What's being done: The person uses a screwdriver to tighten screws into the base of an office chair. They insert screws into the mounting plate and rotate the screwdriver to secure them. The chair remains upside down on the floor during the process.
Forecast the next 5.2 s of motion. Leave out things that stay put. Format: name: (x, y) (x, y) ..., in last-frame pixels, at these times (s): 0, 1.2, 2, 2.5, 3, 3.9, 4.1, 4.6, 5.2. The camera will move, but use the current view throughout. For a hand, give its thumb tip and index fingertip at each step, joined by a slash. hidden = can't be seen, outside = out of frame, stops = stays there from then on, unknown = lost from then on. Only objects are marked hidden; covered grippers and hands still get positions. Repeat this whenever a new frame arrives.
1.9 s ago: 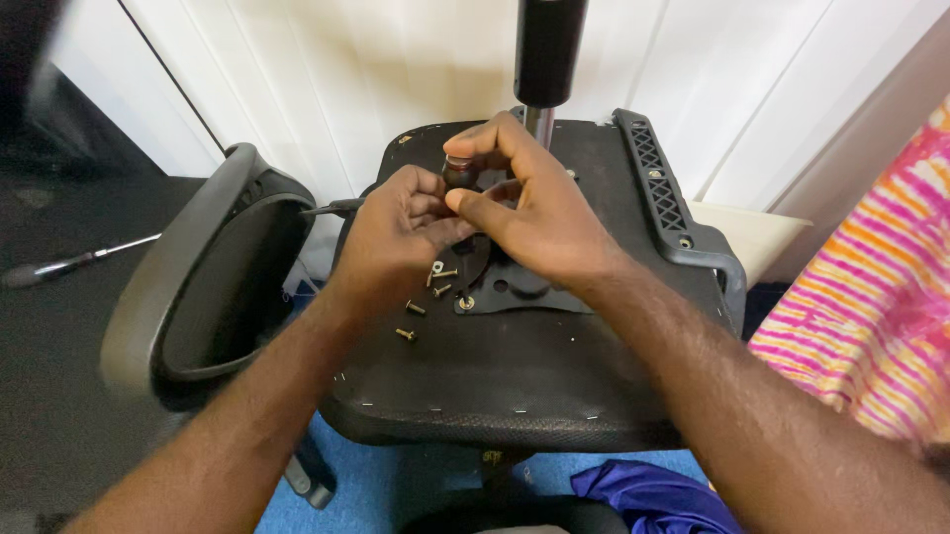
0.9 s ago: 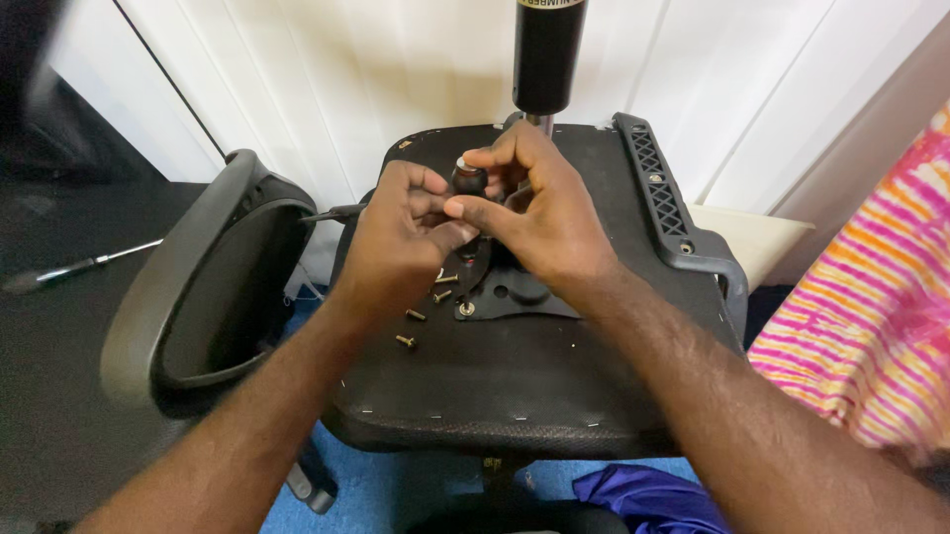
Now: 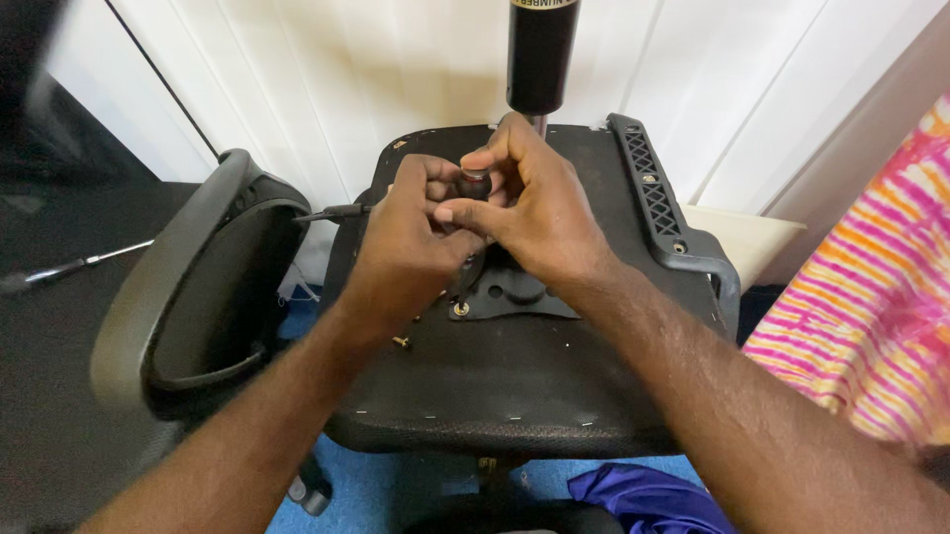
red and black screwdriver: (473, 190) (476, 191) (465, 217) (469, 191) (463, 197) (673, 265) (700, 285) (733, 308) (686, 285)
black office chair seat with gas cylinder: (522, 306) (522, 306) (522, 306) (522, 306) (522, 306) (522, 306) (522, 306) (548, 284) (539, 282)
left hand: (489, 227)/(458, 177) (480, 234)/(444, 165) (450, 225)/(453, 185) (479, 235)/(459, 182) (463, 232)/(452, 175) (428, 301)/(427, 274) (432, 305)/(429, 283) (456, 329)/(443, 291) (426, 304)/(417, 272)
right hand: (444, 210)/(476, 176) (445, 206)/(476, 174) (472, 205)/(471, 174) (443, 209)/(467, 170) (451, 218)/(465, 174) (728, 217)/(726, 194) (757, 235)/(736, 218) (764, 253)/(736, 254) (691, 225)/(677, 238)

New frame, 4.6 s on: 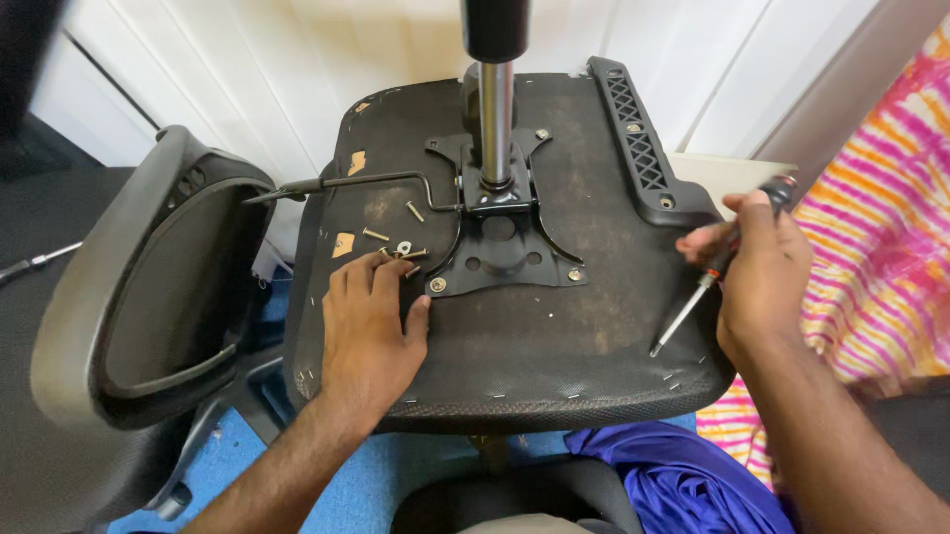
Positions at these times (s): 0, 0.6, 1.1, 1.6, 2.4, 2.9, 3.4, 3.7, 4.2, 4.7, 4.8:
red and black screwdriver: (721, 261) (671, 239) (673, 259) (711, 287) (689, 378) (620, 404) (557, 422) (525, 421) (540, 270) (465, 294) (459, 299)
black office chair seat with gas cylinder: (502, 255) (501, 251) (500, 285) (514, 300) (540, 314) (524, 315) (519, 331) (505, 347) (483, 358) stops
brass screw: hidden hidden hidden hidden (415, 192) (469, 251) (479, 314) (448, 335) (437, 366) stops
left hand: (426, 303)/(407, 265) (392, 279)/(379, 245) (391, 276)/(380, 228) (398, 251)/(417, 222) (415, 206)/(418, 198) (461, 245)/(469, 246) (488, 319)/(486, 309) (452, 342)/(456, 334) (431, 376)/(437, 371) (425, 386)/(429, 376) (427, 387)/(428, 377)
right hand: (755, 199)/(725, 202) (675, 173)/(661, 189) (675, 197)/(663, 216) (758, 220)/(715, 249) (727, 297)/(688, 327) (601, 315)/(593, 359) (544, 330)/(528, 374) (515, 334)/(498, 372) (555, 226)/(529, 223) (463, 256)/(442, 241) (461, 259)/(440, 244)

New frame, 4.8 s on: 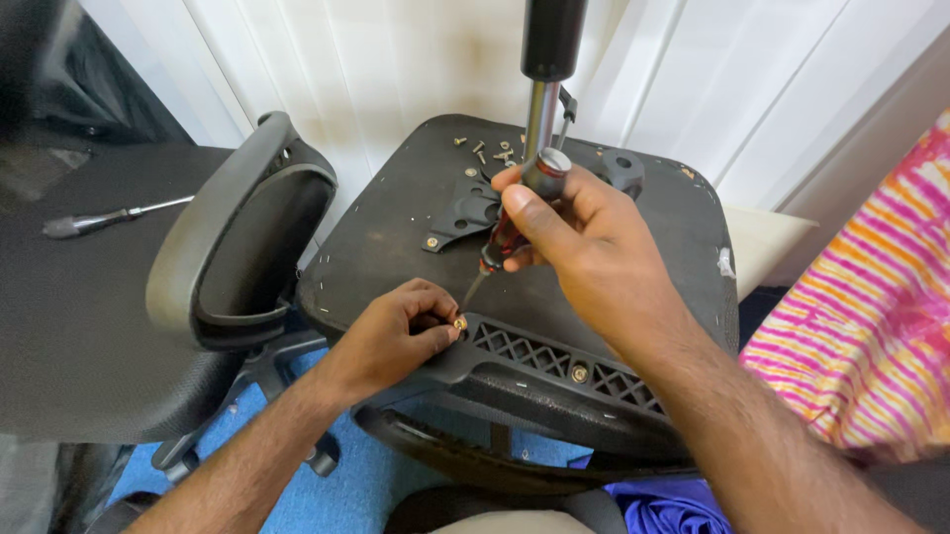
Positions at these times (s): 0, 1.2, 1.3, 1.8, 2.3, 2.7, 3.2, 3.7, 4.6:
red and black screwdriver: (508, 231) (498, 238) (494, 245) (487, 246) (497, 242) (497, 241) (501, 242) (499, 243) (490, 247)
left hand: (454, 335)/(456, 327) (458, 338)/(459, 328) (460, 337)/(459, 325) (459, 340)/(460, 327) (462, 334)/(463, 324) (460, 335)/(464, 326) (460, 334)/(462, 321) (459, 337)/(460, 326) (463, 388)/(477, 309)
right hand: (517, 194)/(499, 189) (492, 205)/(484, 203) (487, 215)/(480, 208) (480, 215)/(477, 204) (490, 207)/(487, 197) (491, 202)/(484, 194) (497, 208)/(492, 196) (495, 206)/(490, 198) (478, 216)/(480, 198)

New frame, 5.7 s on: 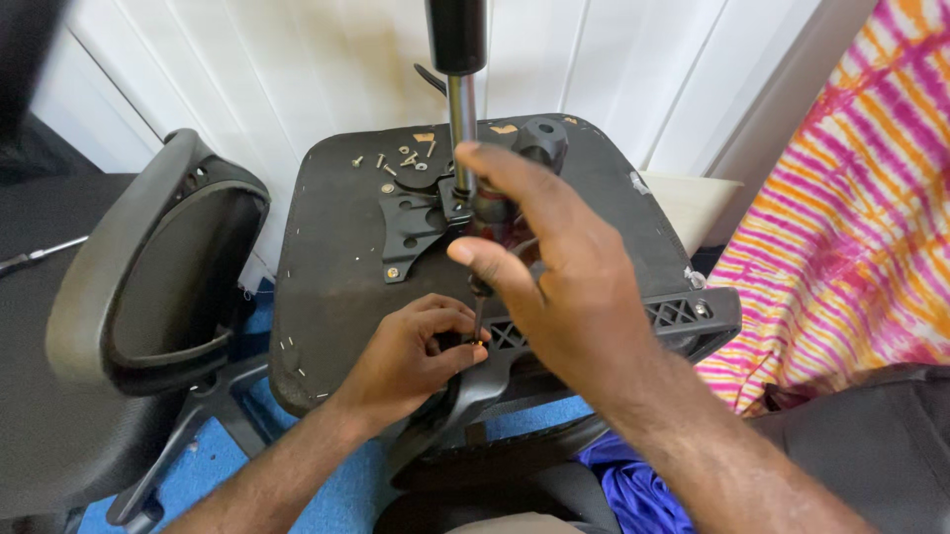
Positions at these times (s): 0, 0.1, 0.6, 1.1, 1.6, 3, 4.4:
red and black screwdriver: (488, 237) (484, 236) (463, 257) (468, 244) (459, 248) (575, 232) (533, 258)
black office chair seat with gas cylinder: (453, 274) (476, 256) stops
brass screw: (478, 344) (477, 343) (469, 339) (469, 339) (473, 338) (506, 323) (471, 300)
left hand: (481, 356)/(481, 341) (480, 354)/(480, 341) (427, 270)/(445, 246) (453, 355)/(465, 320) (466, 344)/(465, 336) (508, 336)/(494, 328) (465, 307)/(465, 296)
right hand: (455, 247)/(474, 151) (457, 249)/(468, 163) (459, 256)/(443, 197) (466, 247)/(447, 182) (448, 259)/(428, 190) (596, 223)/(624, 154) (545, 256)/(556, 192)

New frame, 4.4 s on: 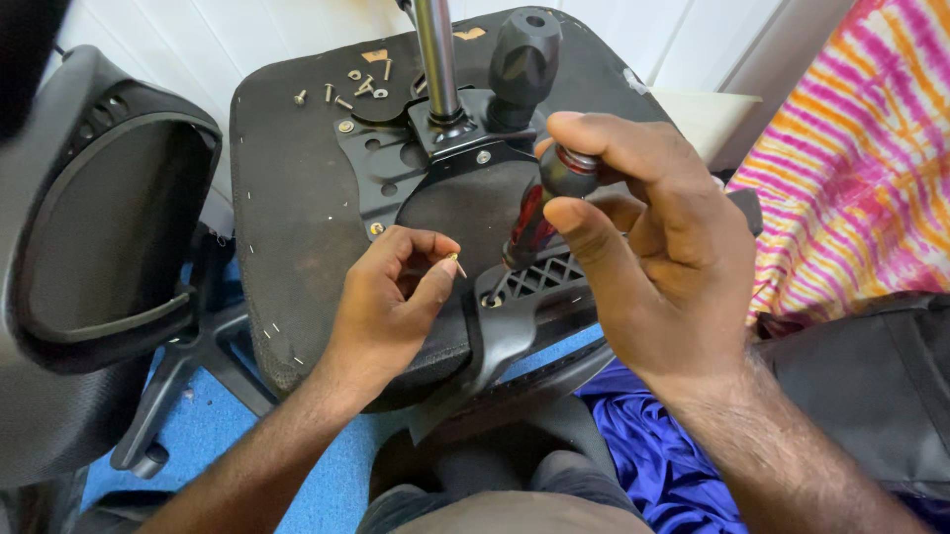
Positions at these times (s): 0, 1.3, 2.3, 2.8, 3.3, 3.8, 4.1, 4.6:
red and black screwdriver: (537, 215) (547, 252) (641, 135) (664, 155) (623, 157) (591, 182) (581, 185) (562, 202)
brass screw: (457, 264) (467, 268) (470, 270) (491, 286) (496, 290) (497, 298) (497, 303) (496, 309)
left hand: (451, 266)/(451, 252) (472, 278)/(469, 264) (472, 275)/(474, 260) (487, 297)/(496, 283) (490, 304)/(498, 290) (489, 308)/(503, 294) (493, 314)/(504, 295) (491, 320)/(500, 299)
right hand: (553, 211)/(571, 124) (546, 285)/(598, 215) (642, 139)/(761, 49) (676, 167)/(777, 87) (627, 153)/(736, 67) (583, 189)/(676, 82) (569, 199)/(652, 98) (554, 215)/(625, 106)

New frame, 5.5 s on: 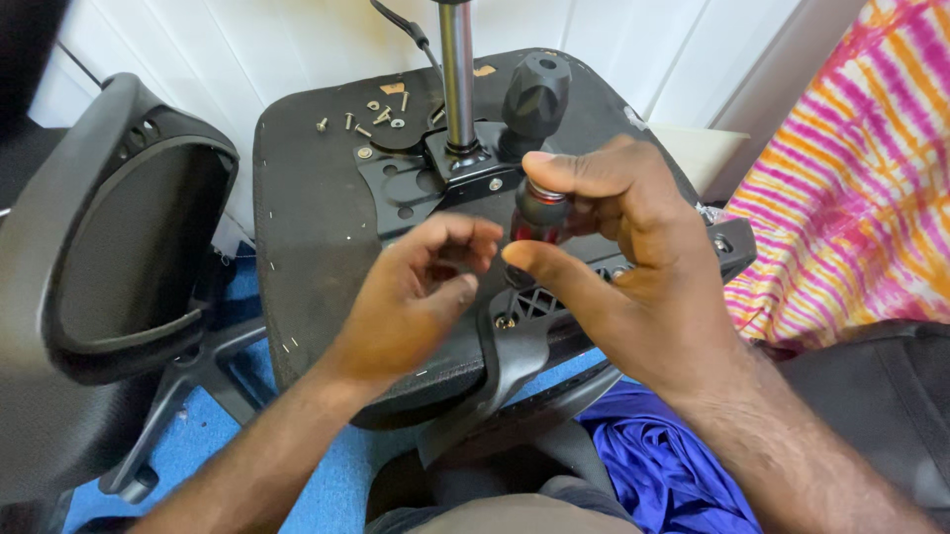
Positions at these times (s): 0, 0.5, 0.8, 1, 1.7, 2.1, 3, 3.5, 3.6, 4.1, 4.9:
red and black screwdriver: (534, 237) (524, 225) (532, 234) (537, 221) (523, 209) (530, 215) (525, 227) (528, 241) (528, 237) (545, 209) (548, 217)
left hand: (478, 284)/(499, 238) (526, 264)/(532, 227) (513, 259)/(536, 211) (517, 269)/(518, 207) (517, 244)/(526, 214) (516, 241)/(536, 176) (534, 260)/(535, 163) (522, 252)/(527, 159) (514, 252)/(523, 170) (551, 248)/(541, 155) (552, 255)/(532, 164)
right hand: (519, 253)/(543, 169) (537, 213)/(541, 157) (548, 234)/(547, 152) (525, 237)/(558, 163) (496, 220)/(533, 156) (544, 218)/(535, 156) (532, 219)/(527, 166) (542, 223)/(534, 161) (547, 223)/(535, 166) (514, 223)/(549, 159) (542, 229)/(562, 164)

